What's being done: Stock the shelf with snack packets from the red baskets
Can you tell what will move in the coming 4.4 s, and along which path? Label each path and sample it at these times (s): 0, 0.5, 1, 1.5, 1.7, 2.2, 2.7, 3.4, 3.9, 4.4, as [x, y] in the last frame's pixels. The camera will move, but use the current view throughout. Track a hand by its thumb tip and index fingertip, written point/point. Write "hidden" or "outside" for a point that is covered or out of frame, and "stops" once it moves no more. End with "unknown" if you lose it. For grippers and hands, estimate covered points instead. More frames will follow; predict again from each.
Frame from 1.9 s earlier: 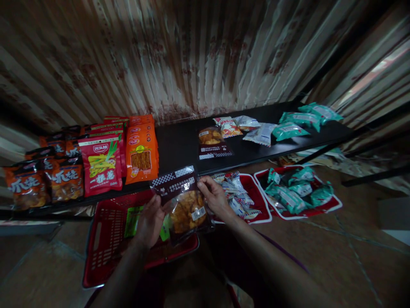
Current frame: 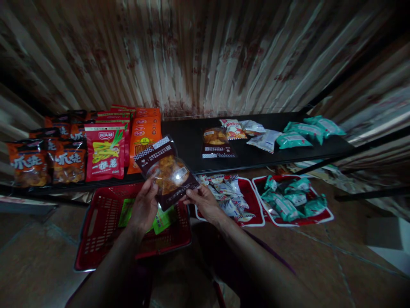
brown potato slice snack packet: [167, 173] [170, 174] [169, 171] [169, 169] [169, 170] [174, 172] [188, 180] [183, 180] [178, 169] [178, 157]
left hand: [159, 183]/[158, 172] [160, 184]/[159, 176] [160, 183]/[160, 174] [161, 182]/[159, 170] [161, 181]/[159, 171] [170, 190]/[166, 175] [178, 203]/[179, 183] [178, 206]/[184, 189] [169, 199]/[169, 185] unknown
right hand: [187, 191]/[186, 191] [188, 192]/[187, 193] [193, 189]/[190, 188] [192, 186]/[195, 179] [193, 186]/[198, 172] [197, 192]/[191, 175] [197, 214]/[196, 177] [197, 205]/[193, 181] [194, 185]/[187, 176] [191, 172]/[189, 166]

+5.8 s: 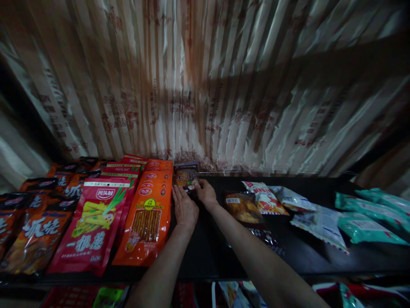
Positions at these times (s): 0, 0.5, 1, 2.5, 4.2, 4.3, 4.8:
left hand: [187, 201]/[180, 187] [186, 201]/[179, 188] [186, 200]/[180, 188] outside outside outside outside
right hand: [196, 185]/[197, 181] [196, 187]/[200, 179] [195, 186]/[200, 179] outside outside outside outside

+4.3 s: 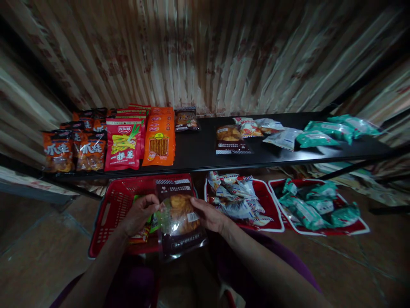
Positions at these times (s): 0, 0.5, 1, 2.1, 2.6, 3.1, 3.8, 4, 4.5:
brown potato slice snack packet: [181, 217] [194, 193] [198, 187] [198, 184] [199, 185] [185, 168] [183, 163] stops
left hand: [161, 206]/[157, 209] [173, 185]/[171, 185] [184, 180]/[184, 175] [184, 178]/[183, 181] [190, 186]/[191, 184] [177, 171]/[177, 170] [178, 168]/[176, 161] [177, 167]/[176, 160] [175, 167]/[177, 165]
right hand: [190, 198]/[182, 203] [207, 190]/[200, 183] [212, 186]/[204, 177] [214, 170]/[211, 169] [216, 168]/[212, 169] [206, 178]/[204, 173] [201, 180]/[202, 177] [199, 181]/[201, 176] [200, 180]/[202, 171]

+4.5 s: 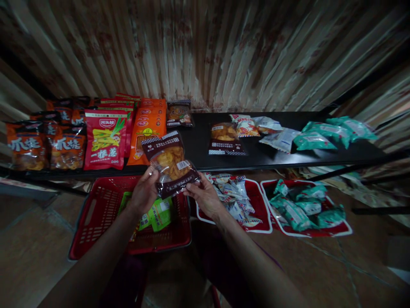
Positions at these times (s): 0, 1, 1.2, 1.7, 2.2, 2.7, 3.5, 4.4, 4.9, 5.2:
brown potato slice snack packet: [171, 164] [172, 161] [173, 161] [178, 168] [185, 174] [181, 180] [163, 195] [172, 205] [178, 204] [181, 199]
left hand: [160, 169]/[163, 167] [164, 172]/[167, 161] [167, 177]/[167, 166] [176, 205]/[170, 179] [175, 200]/[179, 180] [161, 180]/[155, 166] [131, 174]/[136, 186] [151, 177]/[150, 188] [155, 178]/[156, 187] [164, 184]/[166, 187]
right hand: [187, 185]/[190, 173] [192, 186]/[191, 168] [189, 187]/[194, 167] [185, 206]/[192, 173] [178, 216]/[190, 175] [193, 194]/[183, 184] [179, 194]/[174, 195] [190, 183]/[187, 184] [194, 180]/[192, 182] [197, 176]/[196, 178]

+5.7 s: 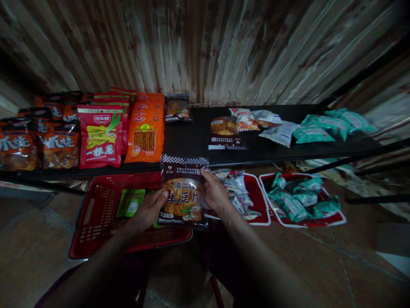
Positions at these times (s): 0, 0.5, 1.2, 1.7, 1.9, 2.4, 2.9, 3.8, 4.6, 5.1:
brown potato slice snack packet: [183, 192] [178, 186] [177, 181] [168, 171] [168, 170] [171, 166] [177, 160] [182, 156] stops
left hand: [169, 193]/[172, 200] [161, 190]/[162, 199] [159, 186]/[161, 196] [153, 177]/[153, 189] [152, 176]/[153, 188] [158, 181]/[158, 177] [170, 192]/[174, 181] [174, 190]/[178, 182] [170, 182]/[171, 177] [169, 181]/[168, 175]
right hand: [200, 169]/[198, 171] [195, 173]/[192, 175] [194, 175]/[188, 175] [193, 179]/[188, 178] [192, 179]/[187, 179] [196, 175]/[190, 176] [201, 171]/[197, 171] [208, 170]/[203, 171] [207, 177]/[204, 170] [207, 174]/[204, 170]

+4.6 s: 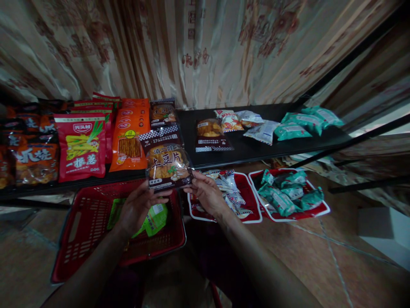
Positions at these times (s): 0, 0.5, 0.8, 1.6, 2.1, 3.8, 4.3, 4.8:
brown potato slice snack packet: [167, 160] [166, 160] [169, 159] [168, 158] [166, 163] [180, 163] [161, 175] [163, 171]
left hand: [154, 189]/[156, 184] [153, 188]/[153, 182] [156, 188]/[159, 181] [151, 178]/[155, 182] [147, 174]/[153, 175] [164, 181]/[167, 171] [152, 182]/[162, 178] [151, 179]/[158, 172]
right hand: [192, 180]/[189, 174] [192, 177]/[190, 173] [192, 174]/[188, 170] [191, 175]/[186, 171] [190, 178]/[184, 173] [193, 189]/[187, 182] [167, 213]/[159, 203] [179, 191]/[171, 188]

